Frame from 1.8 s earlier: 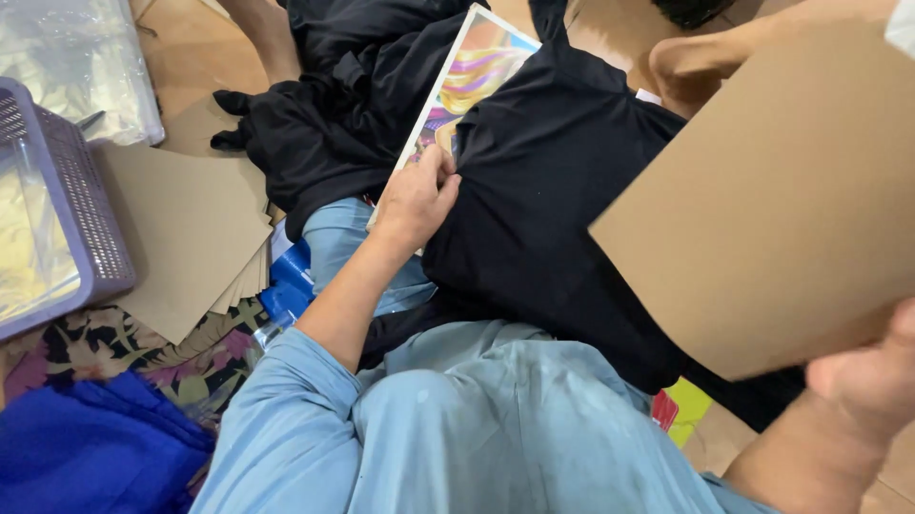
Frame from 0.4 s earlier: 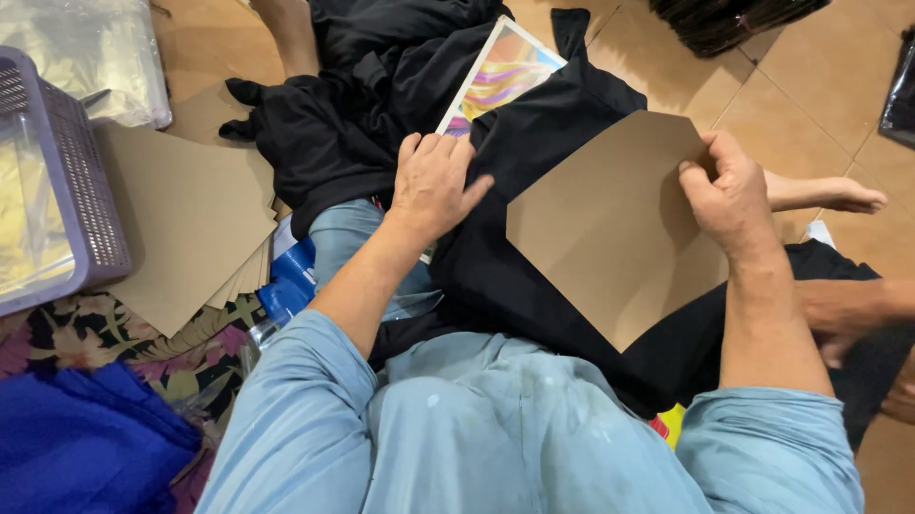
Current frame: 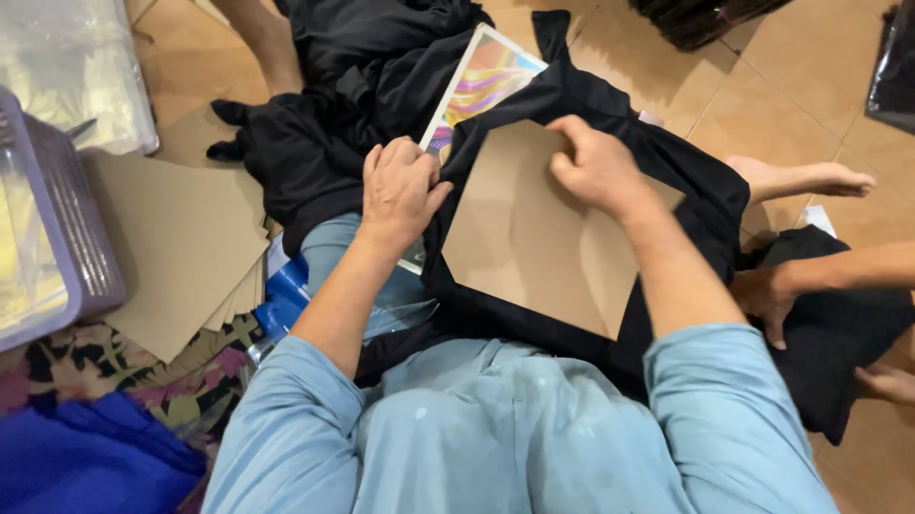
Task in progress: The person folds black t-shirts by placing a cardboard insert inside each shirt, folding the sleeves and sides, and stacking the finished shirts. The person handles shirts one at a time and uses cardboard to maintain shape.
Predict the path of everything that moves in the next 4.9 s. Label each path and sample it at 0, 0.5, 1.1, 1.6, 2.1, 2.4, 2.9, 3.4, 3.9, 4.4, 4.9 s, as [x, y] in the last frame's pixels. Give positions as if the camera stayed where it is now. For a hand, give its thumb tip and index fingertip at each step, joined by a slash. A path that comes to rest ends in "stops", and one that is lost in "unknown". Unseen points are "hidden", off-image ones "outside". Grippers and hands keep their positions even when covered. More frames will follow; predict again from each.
brown cardboard insert: [550, 228] [559, 230] [545, 228] [544, 231] [548, 231] [549, 230] [552, 235] [578, 264] [565, 272] [547, 260] [542, 261]
black long-sleeved shirt: [600, 243] [691, 253] [705, 253] [698, 246] [678, 221] [658, 226] [686, 125] [718, 294] [705, 319] [672, 303] [666, 289]
left hand: [447, 190]/[428, 184] [507, 227]/[535, 188] [522, 245]/[516, 190] [520, 245]/[514, 190] [522, 244]/[518, 191] [523, 247]/[517, 194] [522, 245]/[524, 192] [481, 219]/[510, 174] [472, 208]/[497, 203] [452, 196]/[469, 196] [443, 198]/[462, 198]
right hand: [557, 159]/[550, 131] [532, 157]/[527, 127] [551, 134]/[564, 94] [594, 87]/[596, 84] [637, 64]/[638, 70] [622, 77]/[627, 95] outside [516, 388]/[482, 376] [636, 212]/[632, 163] [661, 225]/[682, 198] [775, 248]/[793, 237]

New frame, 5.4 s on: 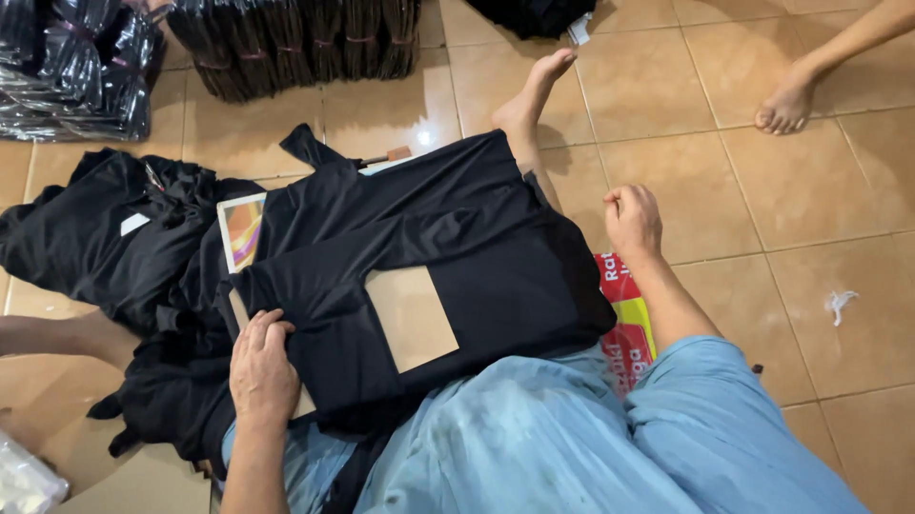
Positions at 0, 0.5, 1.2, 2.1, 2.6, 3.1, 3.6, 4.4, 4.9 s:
brown cardboard insert: [397, 321] [396, 320] [399, 324] [398, 323] [383, 290] [378, 286] [386, 315] [384, 311] [357, 363]
black long-sleeved shirt: [457, 293] [458, 290] [442, 291] [454, 289] [421, 305] [424, 304] [426, 299] [434, 301] [447, 287]
left hand: [275, 349]/[289, 329] [273, 344]/[287, 331] [278, 339]/[292, 330] [276, 342]/[291, 333] [270, 344]/[287, 333] [274, 343]/[286, 334] [269, 342]/[283, 336] [269, 341]/[280, 335] [292, 341]/[283, 339]
right hand: [616, 204]/[611, 203] [541, 208]/[540, 204] [519, 232]/[506, 232] [349, 462]/[348, 461] [513, 245]/[501, 234] [465, 316]/[450, 270] [505, 379]/[507, 368] [389, 390]/[372, 368] [395, 311]/[384, 302]

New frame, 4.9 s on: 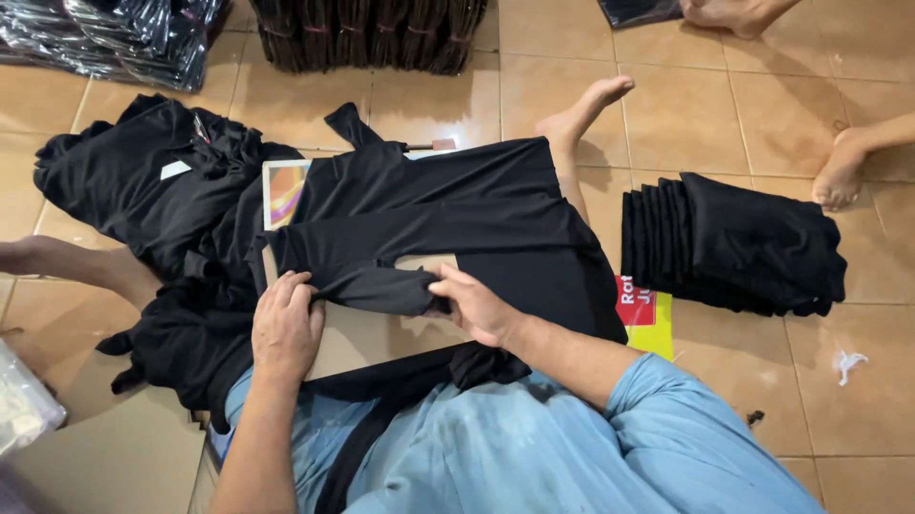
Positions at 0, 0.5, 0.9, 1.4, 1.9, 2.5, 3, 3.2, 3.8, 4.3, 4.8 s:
brown cardboard insert: [379, 331] [348, 341] [347, 347] [382, 332] [380, 325] stops
black long-sleeved shirt: [479, 271] [471, 283] [457, 280] [476, 282] [478, 282] [477, 274] [479, 276] [477, 274] [474, 270] [481, 272] [470, 271]
left hand: [321, 299]/[314, 295] [321, 302]/[318, 296] [322, 302]/[317, 298] [324, 300]/[320, 298] [321, 294]/[319, 292] [317, 286]/[312, 287] [320, 295]/[315, 288] [319, 292]/[314, 288] [320, 280]/[315, 280] [321, 282]/[313, 283] [323, 271]/[315, 263]
right hand: [427, 285]/[417, 275] [498, 308]/[491, 299] [417, 311]/[407, 262] [580, 248]/[590, 234] [588, 273]/[602, 231] [608, 232]/[608, 224] [606, 244]/[607, 240] [652, 214]/[650, 211] [586, 241]/[590, 220] [643, 211]/[644, 205] [614, 196]/[614, 185]

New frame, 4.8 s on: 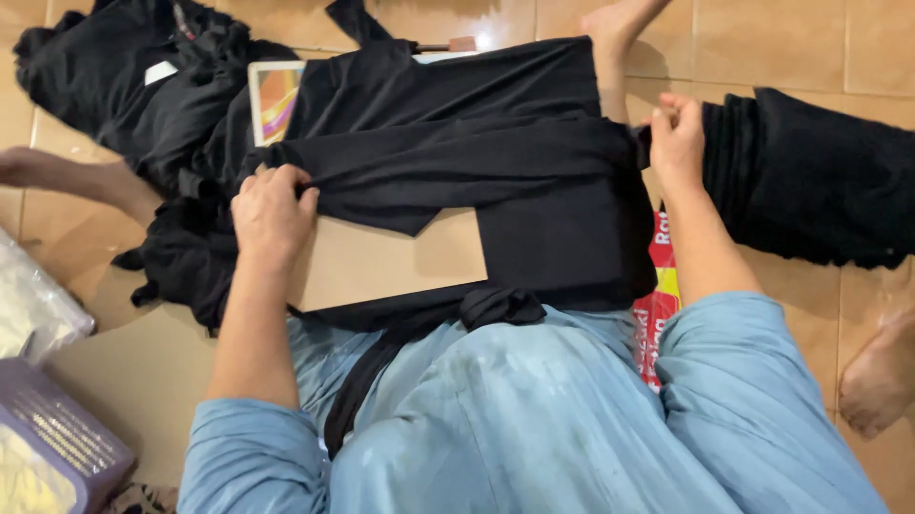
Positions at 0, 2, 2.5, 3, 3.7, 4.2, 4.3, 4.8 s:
brown cardboard insert: [379, 254] [352, 224] [337, 217] stops
black long-sleeved shirt: [479, 200] hidden hidden [462, 191] [454, 260] [442, 239] [442, 234] [451, 231]
right hand: [661, 113]/[664, 99] [377, 276]/[379, 254] [740, 249]/[789, 218] [723, 350]/[733, 336] [543, 270]/[520, 253] [688, 191]/[686, 168] [683, 166]/[686, 149] [609, 158]/[606, 147]

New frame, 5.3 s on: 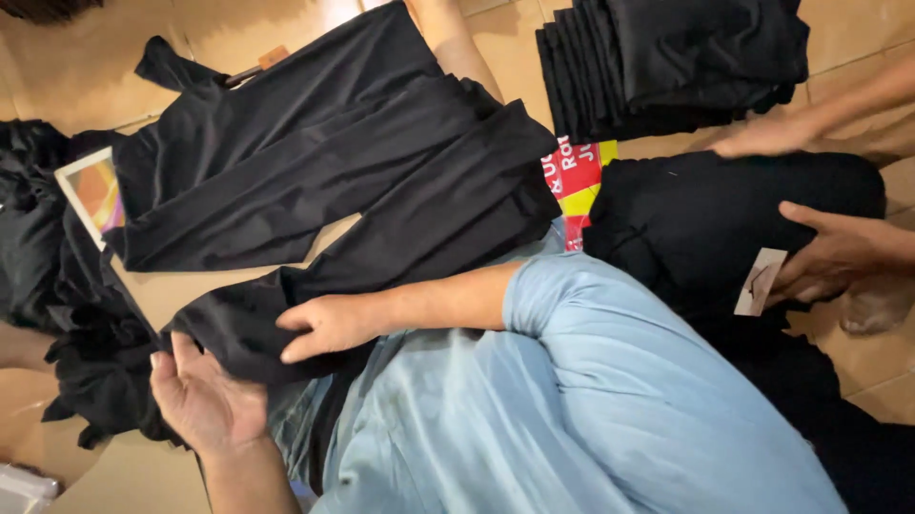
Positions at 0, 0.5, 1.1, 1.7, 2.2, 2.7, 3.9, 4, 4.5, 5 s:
brown cardboard insert: [193, 286] [193, 286] [193, 286] [193, 286] [193, 286] [193, 286] [251, 263] [257, 261] hidden hidden
black long-sleeved shirt: [357, 236] [275, 260] [246, 276] [122, 358] [47, 473] [108, 427] [238, 346] [213, 346] [216, 364] [242, 304]
left hand: [158, 355]/[171, 313] [146, 358]/[177, 333] [154, 352]/[181, 329] [211, 373]/[206, 350] [310, 403]/[322, 383] [202, 335]/[234, 303] [284, 308]/[287, 300] [287, 302]/[289, 294] [248, 326]/[286, 286] [264, 312]/[282, 288]
right hand: [283, 358]/[268, 340] [457, 134]/[435, 111] [532, 50]/[529, 23] [481, 126]/[467, 114] [331, 323]/[311, 308] [319, 311]/[314, 310] [437, 179]/[412, 151] [415, 192]/[386, 157] [302, 366]/[253, 329] [449, 186]/[444, 136]

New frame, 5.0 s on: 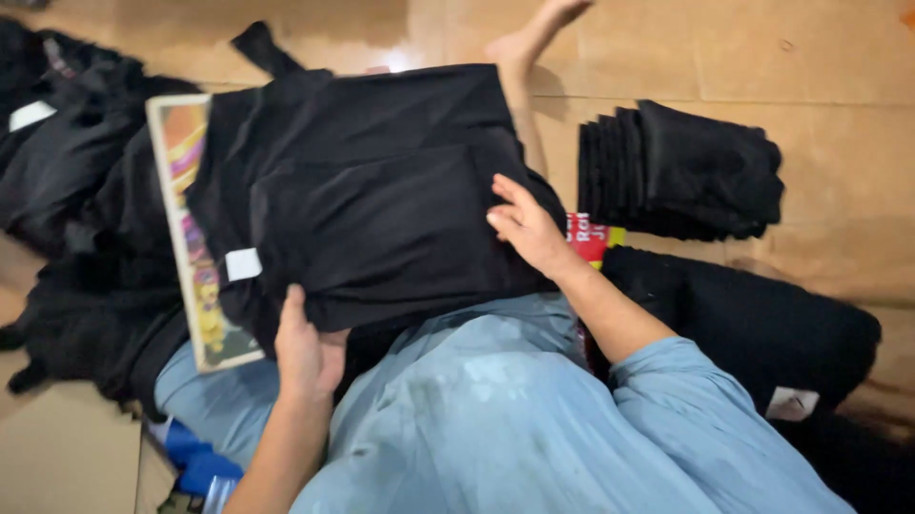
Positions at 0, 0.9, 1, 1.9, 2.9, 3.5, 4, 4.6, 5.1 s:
black long-sleeved shirt: [386, 236] [409, 239] [428, 225] [715, 150] [645, 180] stops
black long-sleeved shirt: [365, 114] [365, 114] [365, 114] [371, 212] [386, 197] [385, 212] [318, 108] [361, 161] [384, 199]
left hand: [295, 282]/[314, 266] [276, 285]/[290, 272] [269, 277]/[292, 255] [284, 302]/[260, 253] [299, 352]/[289, 344] [309, 399]/[315, 373] outside [110, 339]/[54, 302] [277, 410]/[282, 373]
right hand: [492, 218]/[500, 176] [474, 244]/[462, 234] [492, 232]/[478, 222] [694, 196]/[692, 196] [591, 215]/[595, 211] [606, 210]/[603, 196] outside [620, 124]/[615, 102] [587, 234]/[580, 234]

